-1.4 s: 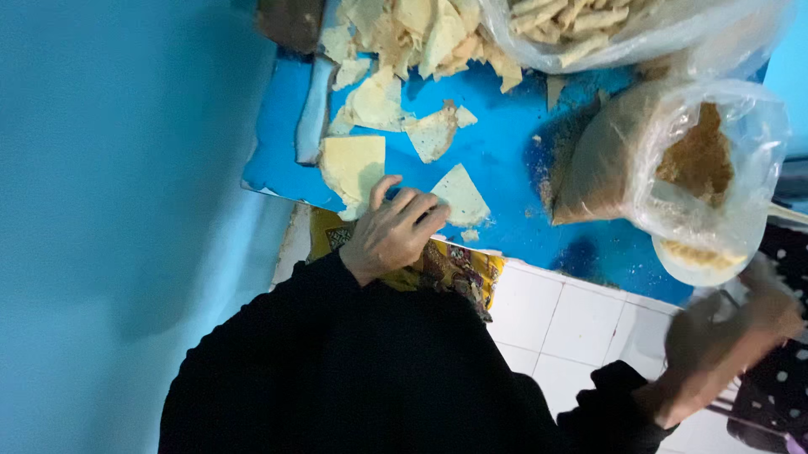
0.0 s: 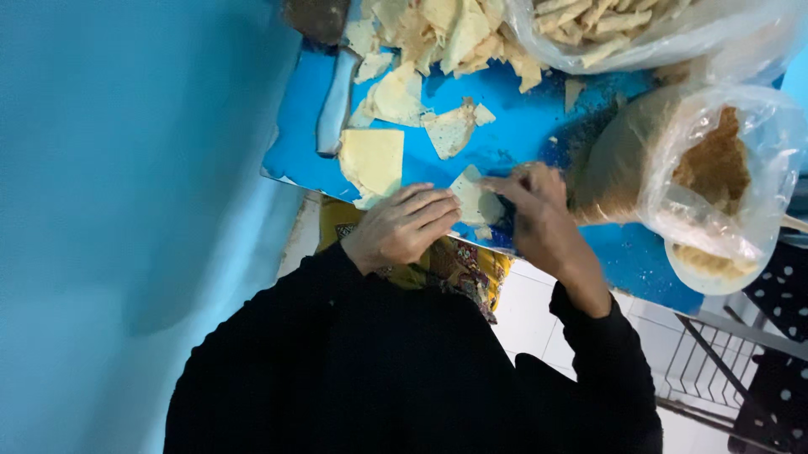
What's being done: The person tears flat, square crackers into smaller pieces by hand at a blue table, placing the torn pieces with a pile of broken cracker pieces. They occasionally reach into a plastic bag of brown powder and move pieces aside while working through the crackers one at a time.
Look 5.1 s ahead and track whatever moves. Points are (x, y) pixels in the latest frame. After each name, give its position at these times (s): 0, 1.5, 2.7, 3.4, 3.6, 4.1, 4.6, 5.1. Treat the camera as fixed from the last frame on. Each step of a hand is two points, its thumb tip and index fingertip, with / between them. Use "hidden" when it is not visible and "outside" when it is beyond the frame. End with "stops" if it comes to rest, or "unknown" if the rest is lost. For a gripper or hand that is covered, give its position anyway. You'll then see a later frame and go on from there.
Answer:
triangular pastry wrapper: (475, 198) (476, 201) (470, 197) (476, 195) (477, 194) (470, 183) (473, 180) (472, 175)
left hand: (448, 230)/(456, 213) (446, 229)/(456, 215) (447, 208)/(438, 204) (445, 225)/(465, 206) (439, 228)/(462, 208) (455, 207)/(464, 198) (458, 213)/(466, 202) (463, 198)/(464, 186)
right hand: (517, 203)/(483, 180) (723, 192)/(715, 169) (504, 227)/(496, 200) (497, 210)/(506, 184) (505, 211)/(508, 181) (480, 221)/(486, 177) (486, 210)/(490, 168) (489, 199)/(490, 165)

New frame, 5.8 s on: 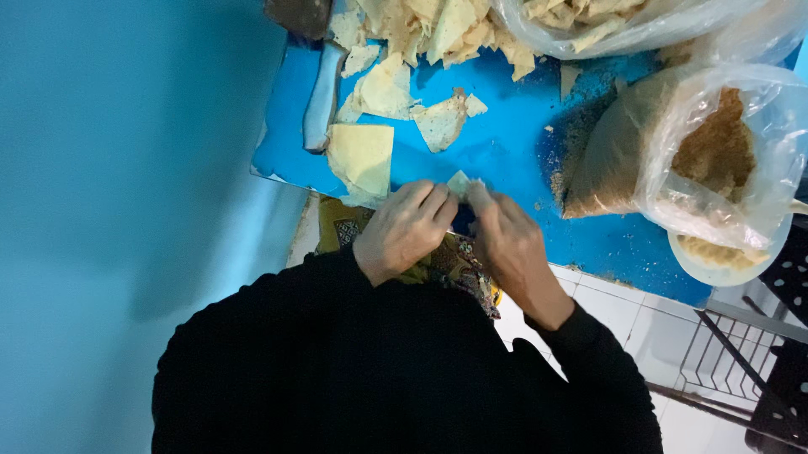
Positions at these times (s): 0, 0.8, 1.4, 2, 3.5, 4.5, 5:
triangular pastry wrapper: (361, 155) (361, 155) (363, 148) (415, 177) (453, 203) stops
left hand: (440, 216)/(449, 195) (345, 186)/(356, 153) (359, 198)/(368, 181) (389, 204)/(384, 183) (428, 227)/(440, 212) (430, 233)/(438, 216) (418, 217)/(416, 203)
right hand: (484, 213)/(479, 181) (537, 135)/(532, 84) (395, 170)/(386, 119) (468, 193)/(427, 147) (478, 194)/(441, 161) (710, 168)/(710, 136) (697, 128)/(729, 114)

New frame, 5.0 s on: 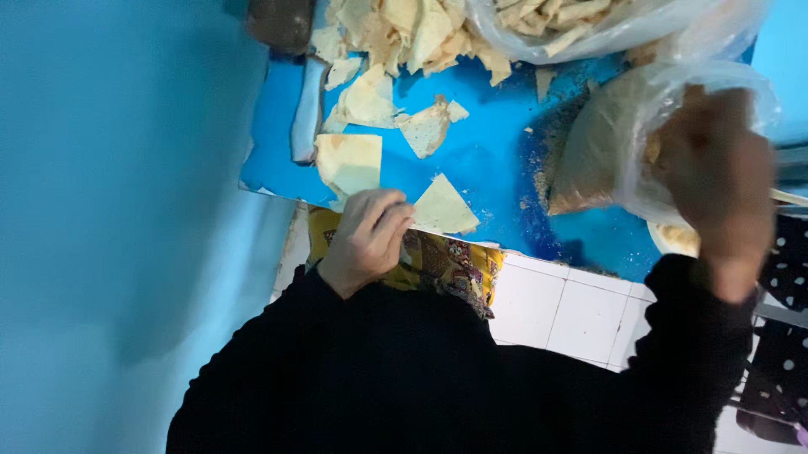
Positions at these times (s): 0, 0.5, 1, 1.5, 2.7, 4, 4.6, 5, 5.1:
triangular pastry wrapper: (443, 207) (440, 193) (445, 207) (446, 203) (443, 192) (444, 178) hidden hidden hidden
triangular pastry wrapper: (350, 163) (350, 163) (350, 163) (350, 163) (350, 163) (350, 163) (350, 163) (366, 165) (390, 176)
left hand: (412, 221)/(410, 208) (416, 220)/(406, 208) (425, 218)/(413, 214) (430, 234)/(435, 221) (436, 200)/(431, 201) (442, 197)/(425, 139) (356, 213)/(362, 202) (351, 208)/(354, 192) (357, 204)/(358, 186)
right hand: (669, 122)/(697, 109) (447, 229)/(433, 215) (477, 217)/(486, 194) (474, 224)/(475, 196) (455, 203)/(448, 159) (472, 207)/(460, 147) (392, 201)/(382, 148) (401, 176)/(381, 143) (428, 183)/(411, 149)

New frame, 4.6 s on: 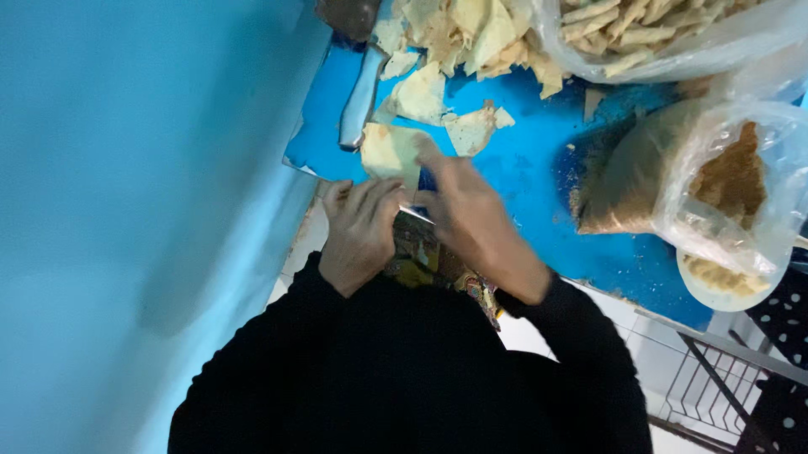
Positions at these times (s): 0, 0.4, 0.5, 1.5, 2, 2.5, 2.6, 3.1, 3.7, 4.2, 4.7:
triangular pastry wrapper: (390, 151) (410, 161) (432, 175) (495, 183) (556, 182) (478, 200) (476, 201) (479, 206) stops
torn pastry wrapper piece: hidden hidden hidden hidden (429, 128) (429, 47) stops
left hand: (390, 207)/(399, 196) (385, 201)/(392, 186) (392, 198)/(396, 181) (496, 239)/(483, 193) (428, 148)/(428, 141) (459, 246)/(468, 214) (453, 244)/(464, 216) (455, 234)/(467, 220) (444, 229)/(458, 216) stops
right hand: (428, 200)/(429, 146) (442, 177)/(430, 141) (468, 187)/(458, 151) (507, 193)/(519, 156) (573, 187)/(600, 153) (574, 248)/(588, 227) (667, 277)/(694, 267) (688, 315)/(696, 288) (634, 299)/(631, 285) (499, 196)/(474, 161) (497, 202)/(476, 168)

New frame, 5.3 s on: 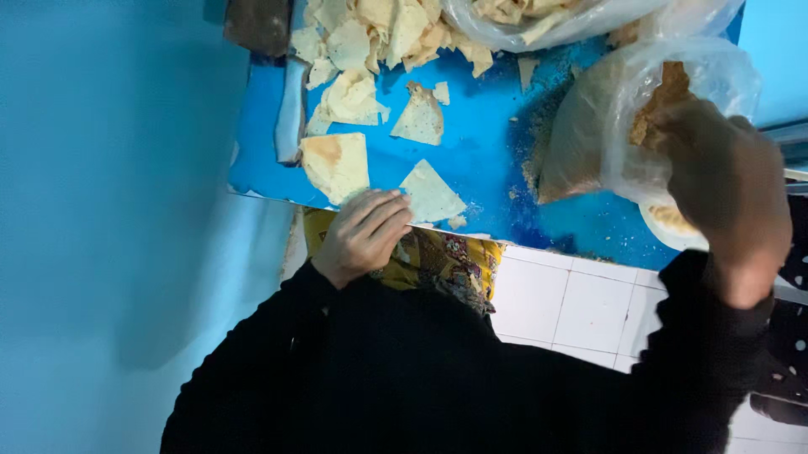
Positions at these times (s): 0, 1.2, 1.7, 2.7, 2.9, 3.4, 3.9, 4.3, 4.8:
triangular pastry wrapper: (432, 193) (420, 181) (428, 189) (422, 178) (421, 179) (420, 178) (417, 178) (424, 172) (422, 173)
left hand: (410, 228)/(410, 213) (403, 210)/(385, 205) (411, 214)/(404, 204) (412, 206)/(418, 199) (407, 201)/(416, 195) (415, 203)/(421, 196) (416, 213)/(418, 202) (416, 194)/(416, 191) (412, 201)/(415, 189)
right hand: (666, 134)/(669, 122) (432, 207)/(419, 197) (461, 199)/(467, 179) (440, 215)/(431, 186) (445, 201)/(433, 186) (433, 212)/(429, 171) (438, 196)/(428, 169) (434, 195)/(430, 157) (446, 200)/(434, 178)

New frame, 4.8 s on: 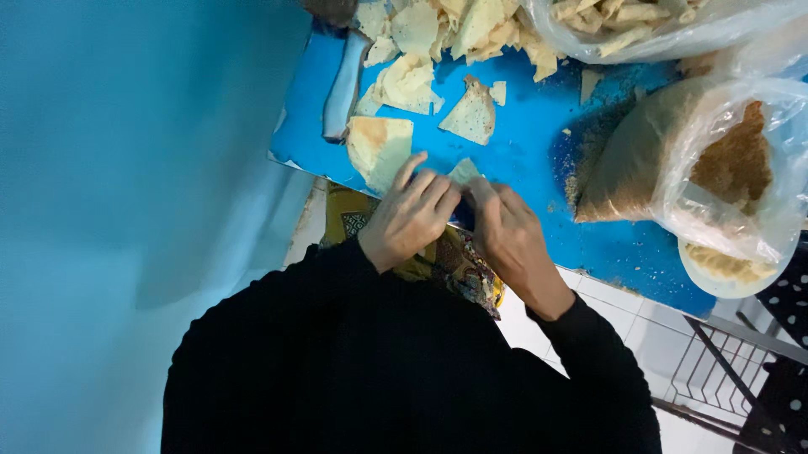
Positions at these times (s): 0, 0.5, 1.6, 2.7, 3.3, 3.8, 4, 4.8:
browned pastry wrapper: (379, 148) (379, 148) (379, 148) (476, 182) (474, 45) (470, 87) stops
triangular pastry wrapper: hidden hidden hidden (394, 141) (394, 141) (388, 140) (425, 171) (464, 190)
left hand: (446, 201)/(452, 190) (452, 204)/(455, 190) (376, 180)/(375, 153) (431, 198)/(433, 178) (376, 177)/(378, 145) (371, 171)/(374, 159) (381, 173)/(384, 158) (441, 233)/(449, 201)
right hand: (483, 207)/(477, 183) (487, 205)/(480, 179) (628, 103)/(672, 31) (520, 207)/(531, 166) (481, 126)/(479, 84) (412, 163)/(401, 116) (452, 186)/(436, 141) (685, 294)/(703, 264)

